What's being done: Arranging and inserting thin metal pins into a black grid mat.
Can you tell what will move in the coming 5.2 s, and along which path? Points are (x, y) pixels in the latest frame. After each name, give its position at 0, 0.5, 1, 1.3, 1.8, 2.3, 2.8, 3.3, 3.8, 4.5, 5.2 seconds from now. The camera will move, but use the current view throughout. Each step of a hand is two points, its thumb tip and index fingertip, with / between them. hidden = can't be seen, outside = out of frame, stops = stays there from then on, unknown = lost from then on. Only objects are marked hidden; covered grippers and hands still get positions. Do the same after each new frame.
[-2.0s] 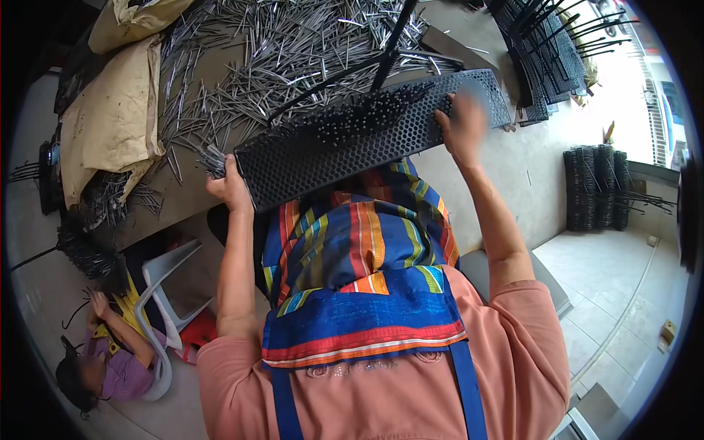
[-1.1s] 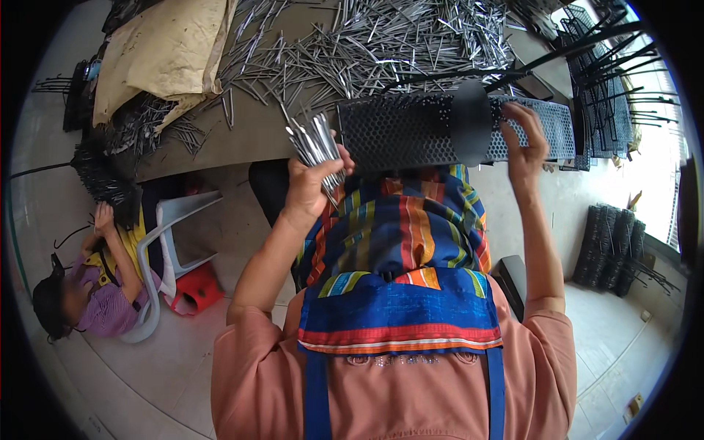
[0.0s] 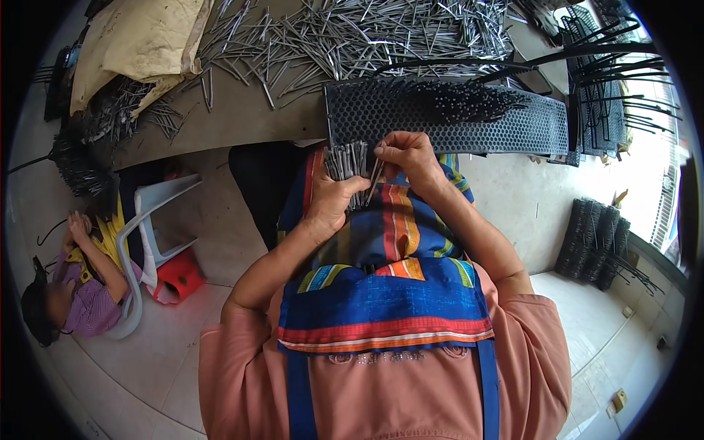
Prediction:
bundle of thin metal pins: (350, 170) (331, 161) (333, 163) (332, 163) (328, 162) (328, 158) (334, 160) (335, 158) (341, 153) (339, 154) (339, 163)
left hand: (367, 177)/(365, 157) (349, 170)/(349, 163) (351, 173)/(350, 162) (350, 172)/(348, 159) (346, 170)/(345, 158) (347, 168)/(343, 152) (353, 168)/(351, 158) (353, 169)/(351, 155) (361, 166)/(356, 147) (355, 162)/(356, 156) (357, 171)/(357, 162)
right hand: (378, 148)/(379, 152) (365, 88)/(363, 82) (354, 87)/(352, 80) (346, 86)/(346, 81) (347, 93)/(348, 84) (348, 101)/(349, 96) (375, 81)/(372, 76) (364, 86)/(362, 79) (356, 129)/(358, 128) (382, 88)/(381, 81) (398, 88)/(396, 86)

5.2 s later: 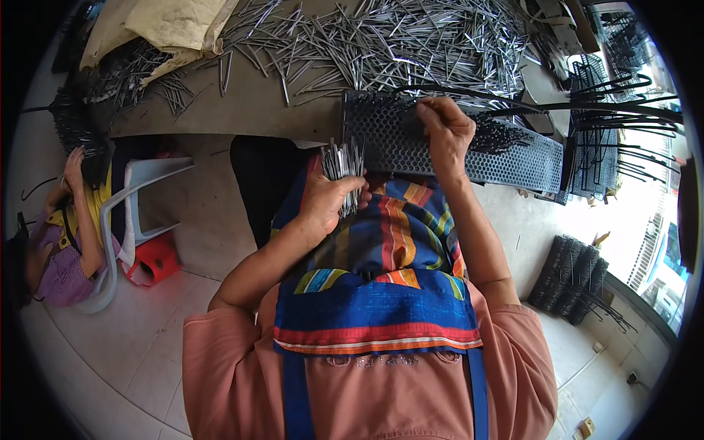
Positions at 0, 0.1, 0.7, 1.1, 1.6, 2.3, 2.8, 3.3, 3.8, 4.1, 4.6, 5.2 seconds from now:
bundle of thin metal pins: (345, 170) (351, 180) (348, 173) (351, 166) (356, 157) (357, 161) (358, 163) (359, 161) (362, 158) (371, 159) (361, 169) (362, 166)
small pinch of metal pins: hidden hidden hidden hidden hidden hidden hidden hidden hidden (395, 152) (424, 138) hidden
left hand: (362, 181)/(363, 172) (365, 192)/(367, 182) (363, 185)/(364, 177) (366, 180)/(368, 169) (373, 172)/(373, 160) (374, 173)/(374, 167) (373, 176)/(373, 166) (375, 173)/(374, 161) (378, 173)/(379, 162) (390, 173)/(393, 161) (377, 175)/(376, 165) (377, 178)/(376, 171)
right hand: (416, 109)/(415, 106) (420, 103)/(420, 97) (416, 104)/(414, 97) (417, 108)/(415, 100) (408, 109)/(410, 103) (430, 103)/(434, 99) (419, 105)/(421, 99) (422, 108)/(424, 102) (424, 108)/(426, 102) (404, 135)/(409, 130) (434, 133)/(434, 131) (437, 112)/(440, 106)

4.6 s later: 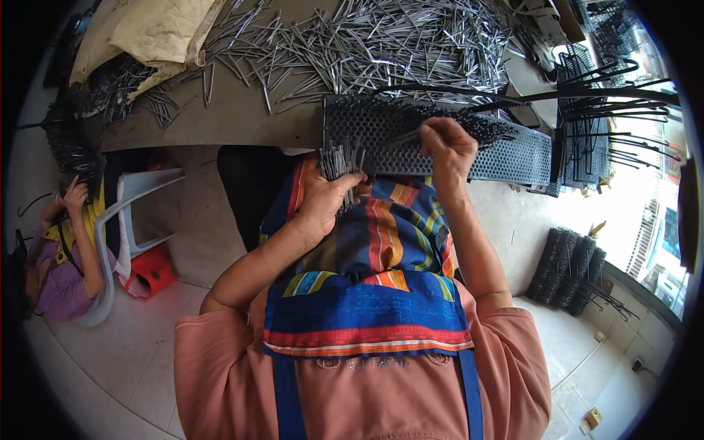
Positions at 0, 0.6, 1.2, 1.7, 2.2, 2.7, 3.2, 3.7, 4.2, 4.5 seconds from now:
bundle of thin metal pins: (343, 173) (344, 169) (342, 161) (344, 164) (341, 180) (309, 176) (327, 190) (320, 177) (317, 167) (316, 169)
left hand: (360, 178)/(358, 167) (360, 181)/(359, 174) (357, 172)/(360, 167) (361, 176)/(364, 166) (359, 191)/(360, 172) (335, 178)/(334, 174) (344, 201)/(343, 191) (339, 185)/(336, 171) (336, 173)/(333, 162) (339, 175)/(337, 162)
right hand: (415, 132)/(415, 130) (417, 111)/(421, 105) (415, 107)/(416, 96) (397, 135)/(399, 125) (362, 152)/(366, 153) (365, 123)/(365, 129) (371, 106)/(368, 103) (356, 104)/(355, 98) (344, 115)/(344, 108) (350, 132)/(349, 133)

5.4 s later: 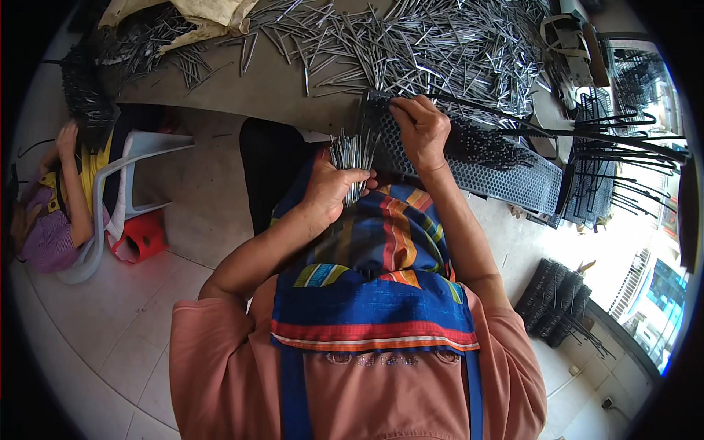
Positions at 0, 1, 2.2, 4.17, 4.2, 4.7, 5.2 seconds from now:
bundle of thin metal pins: (353, 162) (349, 163) (358, 164) (371, 157) stops
left hand: (368, 173)/(367, 164) (364, 173)/(359, 159) (372, 173)/(374, 167) (382, 172)/(385, 166) (383, 172)/(386, 165) (384, 168)/(385, 155) (379, 169)/(382, 157)
right hand: (397, 108)/(399, 101) (402, 113)/(404, 108) (416, 115)/(418, 110) (428, 119)/(431, 113) (428, 119)/(431, 114) (406, 108)/(413, 95) (430, 114)/(432, 108)

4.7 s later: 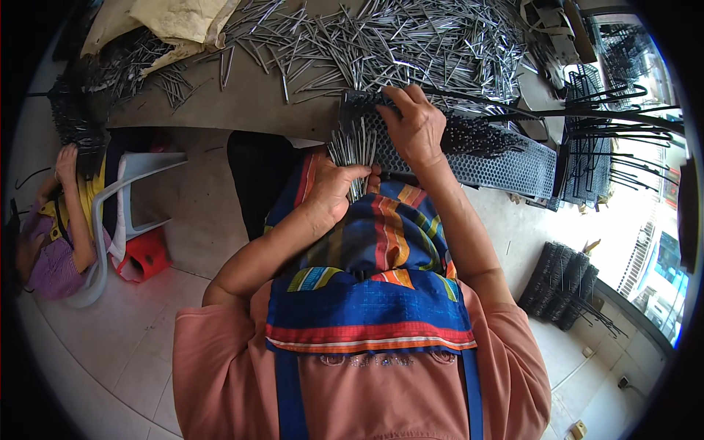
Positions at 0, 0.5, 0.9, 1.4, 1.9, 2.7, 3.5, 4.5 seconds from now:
bundle of thin metal pins: (354, 155) (351, 156) (359, 159) (357, 169) (356, 178) (362, 153) (371, 163) (336, 179)
left hand: (369, 168)/(369, 155) (364, 169)/(366, 158) (374, 172)/(375, 159) (371, 184)/(375, 175) (371, 191)/(374, 184) (378, 166)/(380, 155) (384, 175)/(387, 166) (353, 186)/(356, 179)
right hand: (386, 106)/(391, 92) (411, 109)/(412, 103) (401, 130)/(403, 124) (438, 114)/(437, 110) (429, 119)/(430, 111) (423, 116)/(424, 109) (440, 109)/(444, 104) (393, 122)/(393, 123)

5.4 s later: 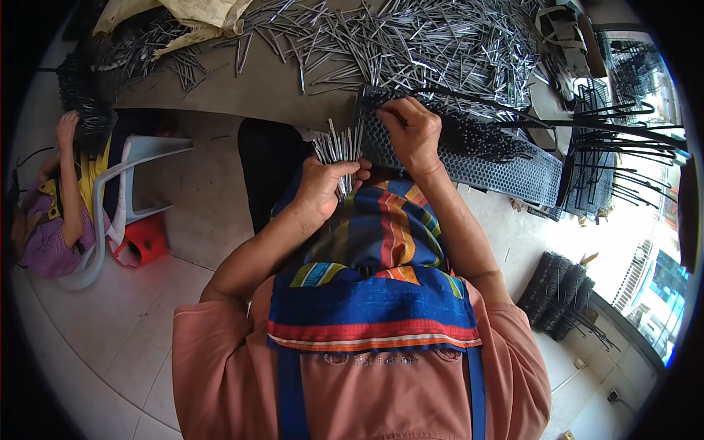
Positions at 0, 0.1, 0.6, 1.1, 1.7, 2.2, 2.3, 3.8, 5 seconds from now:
bundle of thin metal pins: (341, 155) (345, 155) (350, 163) (354, 174) (352, 162) (353, 157) (352, 156) (365, 160) (362, 164)
left hand: (358, 165)/(358, 154) (363, 164)/(364, 152) (365, 172)/(368, 159) (368, 187)/(371, 179) (366, 172)/(367, 165) (367, 165)/(369, 158) (367, 165)/(368, 157) (380, 167)/(383, 160) (379, 173)/(383, 161)
right hand: (381, 115)/(386, 110) (376, 130)/(380, 130) (412, 103)/(413, 100) (408, 108)/(411, 103) (403, 109)/(407, 103) (403, 111)/(407, 104) (403, 111)/(406, 104) (416, 113)/(418, 107) (411, 141)/(413, 142)

